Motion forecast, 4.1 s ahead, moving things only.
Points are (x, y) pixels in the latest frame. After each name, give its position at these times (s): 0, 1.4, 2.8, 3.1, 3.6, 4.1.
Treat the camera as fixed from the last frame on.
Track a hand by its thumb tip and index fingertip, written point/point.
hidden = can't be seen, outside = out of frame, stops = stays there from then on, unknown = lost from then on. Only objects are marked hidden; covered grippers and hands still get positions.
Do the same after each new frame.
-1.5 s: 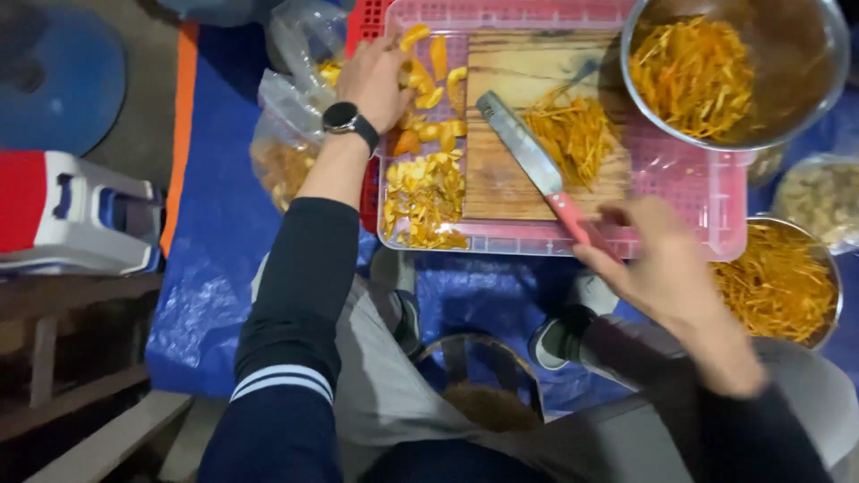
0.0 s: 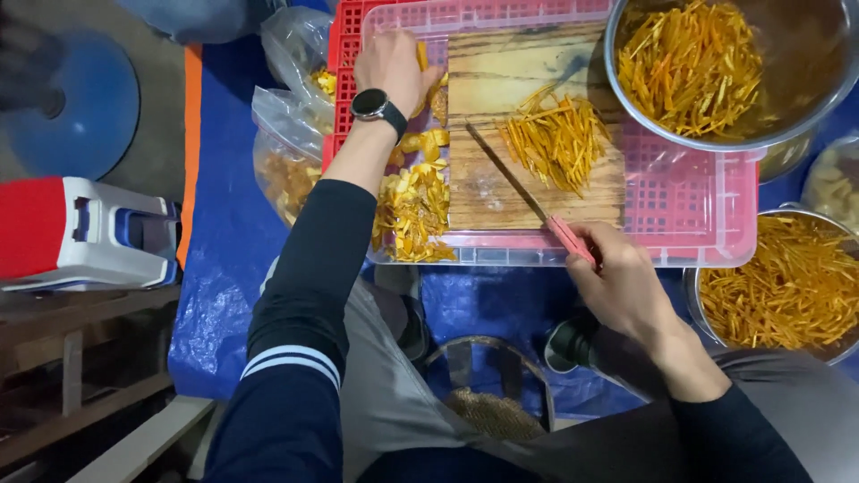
knife with pink handle: (544, 215) (550, 221) (541, 236) (542, 256) (540, 255) (550, 261)
long piece of orange peel: (421, 56) hidden (435, 95) (476, 160) (477, 165) (487, 179)
left hand: (443, 65)/(408, 72) (385, 90)/(402, 78) (442, 109)/(447, 103) (468, 157)/(467, 163) (468, 178)/(464, 169) (474, 171)/(489, 157)
right hand: (575, 257)/(570, 229) (582, 266)/(578, 247) (566, 264)/(560, 286) (557, 291)/(547, 301) (559, 297)/(548, 287) (569, 297)/(556, 293)

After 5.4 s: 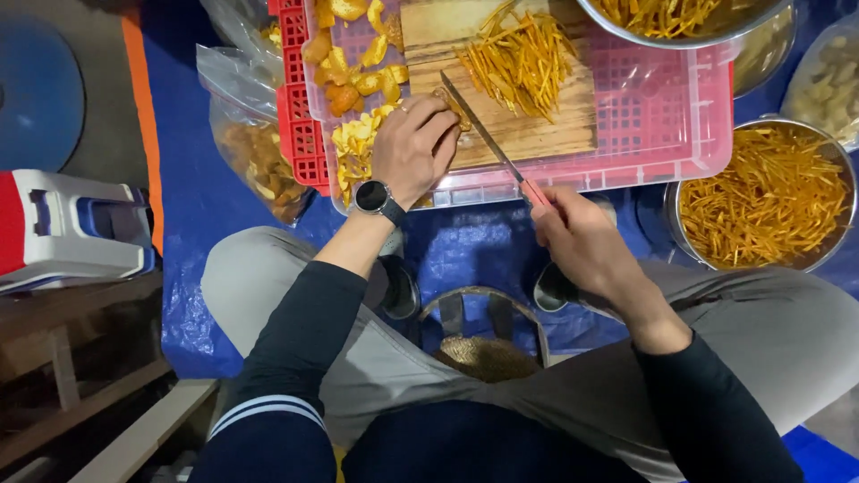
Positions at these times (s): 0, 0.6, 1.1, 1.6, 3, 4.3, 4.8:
knife with pink handle: (513, 170) (507, 179) (516, 182) (505, 177) (479, 168) (507, 174) (489, 186)
long piece of orange peel: (456, 114) (456, 122) (458, 128) (456, 128) (447, 121) (438, 119) (440, 121)
left hand: (458, 126)/(458, 121) (459, 125)/(456, 125) (456, 128)/(453, 126) (457, 126)/(452, 125) (450, 126)/(448, 126) (446, 139)/(445, 130) (446, 141)/(449, 129)
right hand: (537, 209)/(531, 208) (523, 206)/(526, 212) (543, 220)/(534, 198) (527, 211)/(532, 224) (491, 202)/(495, 193) (520, 207)/(534, 224) (499, 224)/(518, 201)

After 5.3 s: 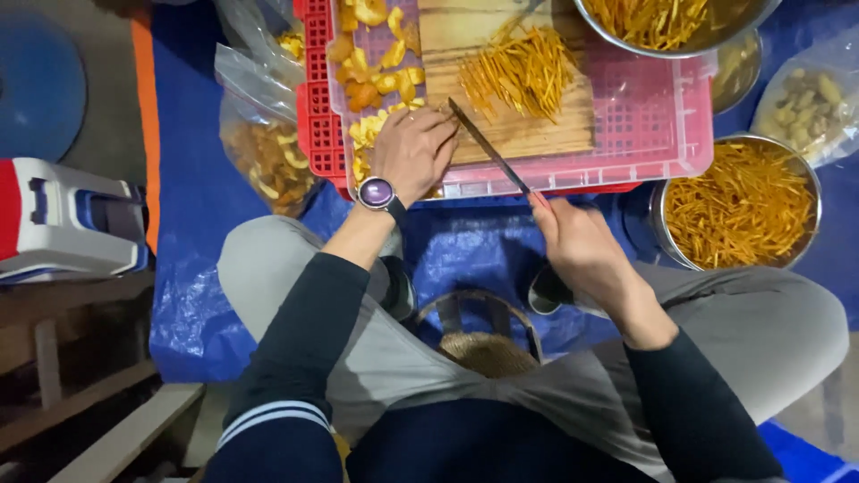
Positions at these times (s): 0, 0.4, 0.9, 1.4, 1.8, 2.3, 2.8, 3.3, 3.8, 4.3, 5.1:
knife with pink handle: (518, 181) (568, 133) (545, 134) (556, 135) (550, 134) (552, 138) (555, 145) (557, 148) (545, 148) (541, 161) (554, 169)
small stack of orange peel: hidden hidden hidden hidden hidden hidden (393, 52) (426, 36) (473, 108) stops
left hand: (459, 135)/(459, 128) (494, 119)/(497, 97) (495, 136)/(494, 128) (352, 13)/outside (363, 1)/outside (392, 81)/(373, 70) (380, 58)/(386, 51) (416, 37)/(421, 31) (453, 104)/(464, 103) (467, 121)/(472, 114) (469, 117)/(464, 113)
right hand: (535, 206)/(541, 210) (581, 168)/(583, 174) (562, 151)/(576, 197) (568, 148)/(571, 192) (563, 151)/(570, 190) (567, 159)/(584, 195) (569, 168)/(574, 192) (570, 170)/(575, 197) (565, 179)/(572, 214) (558, 188)/(566, 221) (579, 186)/(569, 216)

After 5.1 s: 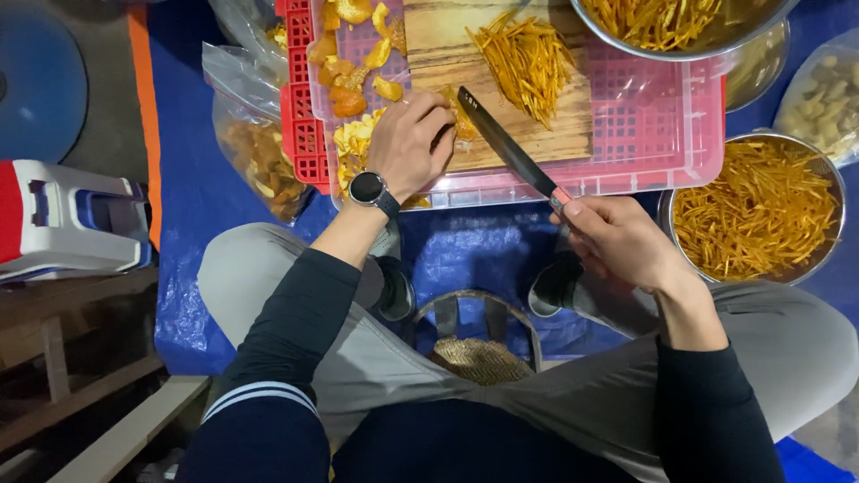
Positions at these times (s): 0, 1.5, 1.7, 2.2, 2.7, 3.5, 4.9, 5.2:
knife with pink handle: (542, 182) (546, 186) (548, 182) (538, 186) (520, 185) (503, 190) (483, 170) (485, 176)
left hand: (454, 125)/(449, 121) (435, 105)/(444, 93) (429, 107)/(439, 100) (436, 107)/(436, 106) (447, 116)/(447, 116) (457, 128)/(451, 126) (451, 130)/(445, 132) (453, 130)/(444, 135)
right hand: (568, 203)/(559, 234) (568, 197)/(562, 239) (567, 196)/(557, 234) (557, 202)/(550, 240) (536, 206)/(541, 245) (519, 216)/(530, 248) (490, 198)/(501, 211) (500, 204)/(515, 207)

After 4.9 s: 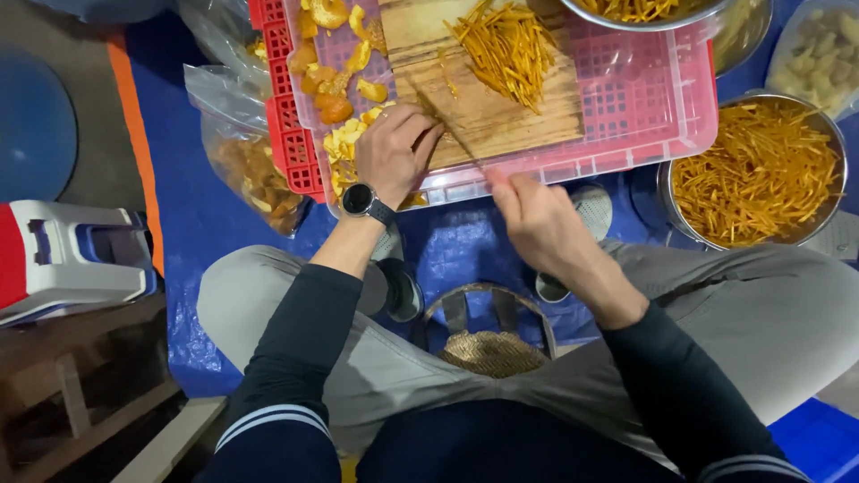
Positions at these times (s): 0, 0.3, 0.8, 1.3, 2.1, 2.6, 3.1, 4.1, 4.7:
knife with pink handle: (476, 161) (479, 168) (497, 175) (490, 180) (507, 158) (496, 183) (491, 180) (547, 128) (514, 150)
left hand: (439, 125)/(434, 128) (441, 124)/(434, 130) (439, 127)/(434, 129) (439, 124)/(432, 129) (441, 128)/(438, 132) (440, 129)/(434, 132) (443, 139)/(433, 142) (480, 104)/(484, 92) (463, 104)/(455, 113)
right hand: (486, 188)/(499, 201) (497, 194)/(513, 195) (509, 202)/(521, 211) (509, 216)/(524, 238) (529, 203)/(536, 191) (511, 222)/(525, 228) (505, 222)/(523, 224) (552, 161)/(580, 154) (538, 165)/(543, 209)

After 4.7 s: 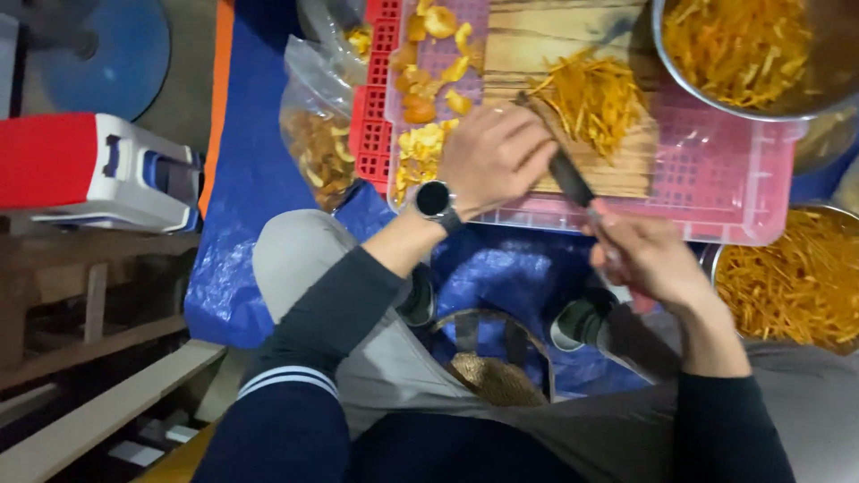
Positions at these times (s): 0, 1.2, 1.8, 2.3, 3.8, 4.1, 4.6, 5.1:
knife with pink handle: (581, 193) (554, 198) (595, 214) (581, 206) (570, 211) (559, 200) (569, 193) (549, 194)
round piece of orange peel: (419, 109) (420, 107) (532, 146) (529, 148) stops
left hand: (554, 139)/(541, 145) (408, 120)/(408, 113) (540, 152)/(514, 124) (526, 156)/(525, 152) (528, 153)/(522, 153) stops
right hand: (601, 214)/(594, 256) (575, 210)/(560, 249) (605, 239)/(606, 274) (592, 236)/(595, 276) (582, 247)/(594, 275) (581, 251)/(576, 229) (581, 220)/(581, 249) (562, 229)/(570, 219)

